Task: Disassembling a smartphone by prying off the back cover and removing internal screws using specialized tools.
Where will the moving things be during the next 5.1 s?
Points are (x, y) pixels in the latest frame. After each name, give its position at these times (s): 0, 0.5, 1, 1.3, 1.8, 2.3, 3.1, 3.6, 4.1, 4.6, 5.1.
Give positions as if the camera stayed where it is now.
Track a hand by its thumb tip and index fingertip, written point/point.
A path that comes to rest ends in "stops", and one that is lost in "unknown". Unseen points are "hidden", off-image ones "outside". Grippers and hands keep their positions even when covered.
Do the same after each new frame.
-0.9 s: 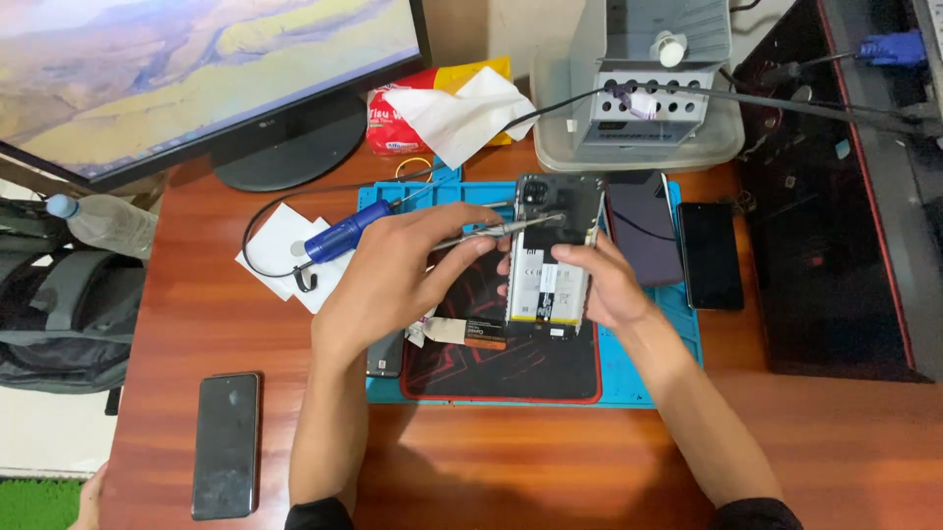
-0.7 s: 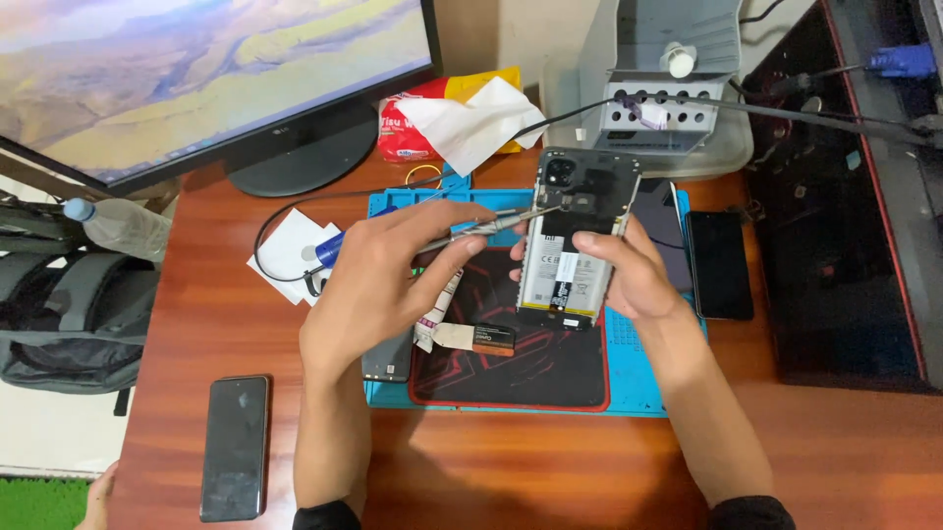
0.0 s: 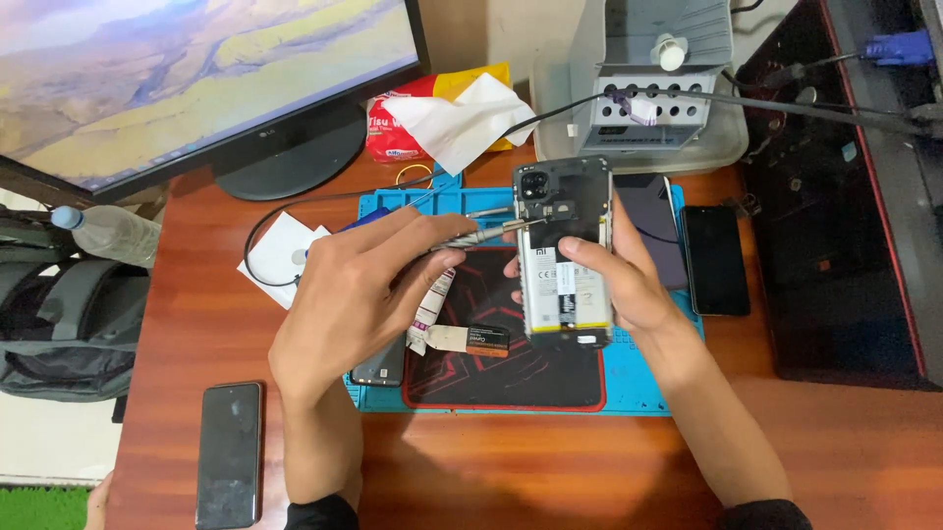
opened smartphone with exposed battery: (564, 253) (585, 251) (588, 250) (587, 249) (589, 249) (576, 256) (575, 260) (574, 254) (571, 243) (568, 240) (565, 237)
metal tweezers: (480, 236) (489, 239) (490, 243) (489, 244) (493, 252) (492, 264) (487, 260) (488, 254) (464, 216) (491, 233) (484, 241)
left hand: (453, 253)/(469, 233) (463, 256)/(469, 237) (471, 259)/(476, 243) (475, 259)/(481, 240) (477, 257)/(486, 247) (481, 263)/(497, 259) (472, 261)/(493, 251) (473, 256)/(483, 247) (442, 231)/(444, 218) (480, 246)/(475, 235) (450, 234)/(486, 225)
right hand: (562, 244)/(554, 191) (559, 240)/(571, 217) (555, 240)/(562, 232) (557, 239)/(561, 232) (561, 232)/(559, 227) (552, 242)/(542, 240) (549, 250)/(543, 246) (557, 246)/(549, 220) (573, 232)/(593, 141) (569, 227)/(602, 143) (552, 233)/(604, 143)

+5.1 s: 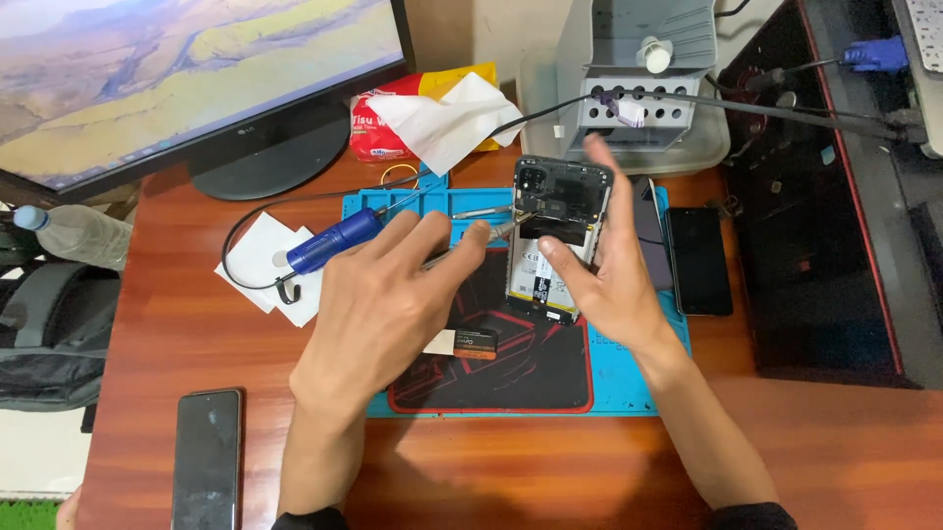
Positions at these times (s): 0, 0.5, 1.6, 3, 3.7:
opened smartphone with exposed battery: (556, 240) (539, 246) (537, 249) (571, 249) (560, 252)
left hand: (439, 237)/(476, 228) (477, 240)/(439, 255) (466, 245)/(461, 189) (472, 245)/(456, 237) (482, 249)/(462, 242)
right hand: (542, 236)/(594, 146) (531, 245)/(541, 161) (529, 247)/(534, 163) (557, 226)/(563, 222) (544, 235)/(574, 159)

